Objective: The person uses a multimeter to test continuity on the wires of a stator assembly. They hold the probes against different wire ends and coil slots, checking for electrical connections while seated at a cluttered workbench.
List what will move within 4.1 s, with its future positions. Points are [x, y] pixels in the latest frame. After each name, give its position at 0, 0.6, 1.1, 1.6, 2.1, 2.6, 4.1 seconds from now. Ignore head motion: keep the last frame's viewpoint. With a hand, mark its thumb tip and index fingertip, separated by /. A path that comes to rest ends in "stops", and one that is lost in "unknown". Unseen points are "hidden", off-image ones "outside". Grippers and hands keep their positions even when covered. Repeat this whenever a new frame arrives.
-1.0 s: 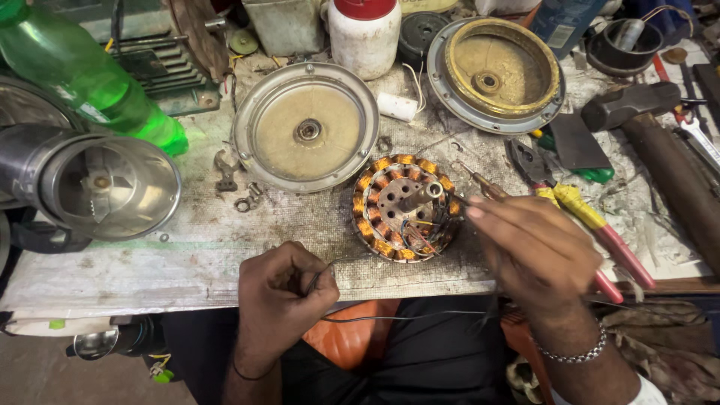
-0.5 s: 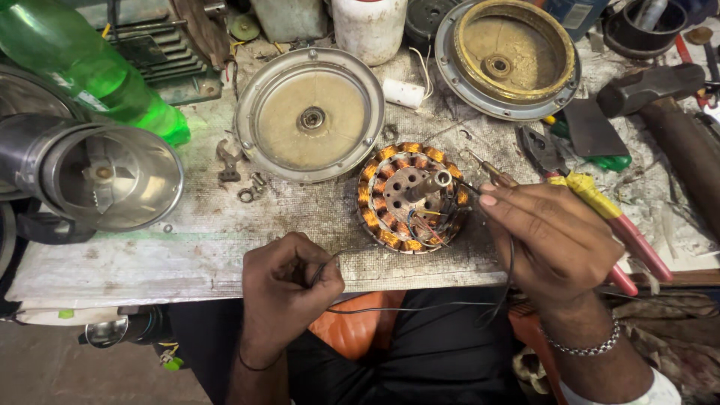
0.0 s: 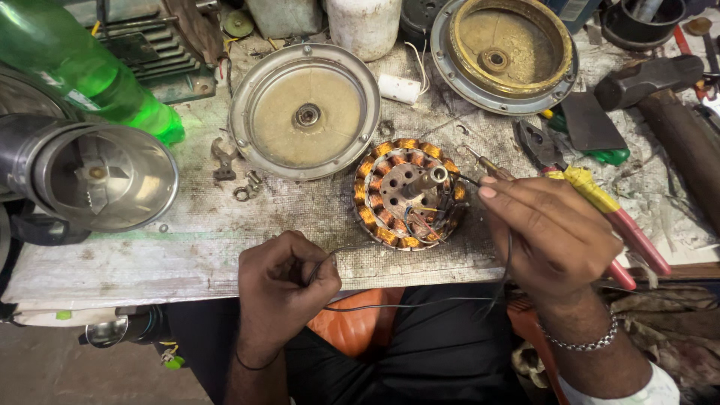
thin black wire: [509, 225] [503, 222] [522, 216] [531, 200] [541, 226] [543, 235] [535, 272]
left hand: [331, 263]/[324, 264] [328, 265]/[321, 264] [328, 266]/[321, 265] [330, 265]/[321, 265] [330, 265]/[319, 266] [330, 270]/[310, 276] [351, 268]/[337, 263]
right hand: [483, 191]/[488, 188] [482, 181]/[484, 183] [506, 187]/[505, 188] [529, 190]/[530, 190] [555, 226]/[556, 222] [552, 244]/[553, 237] [560, 287]/[561, 282]

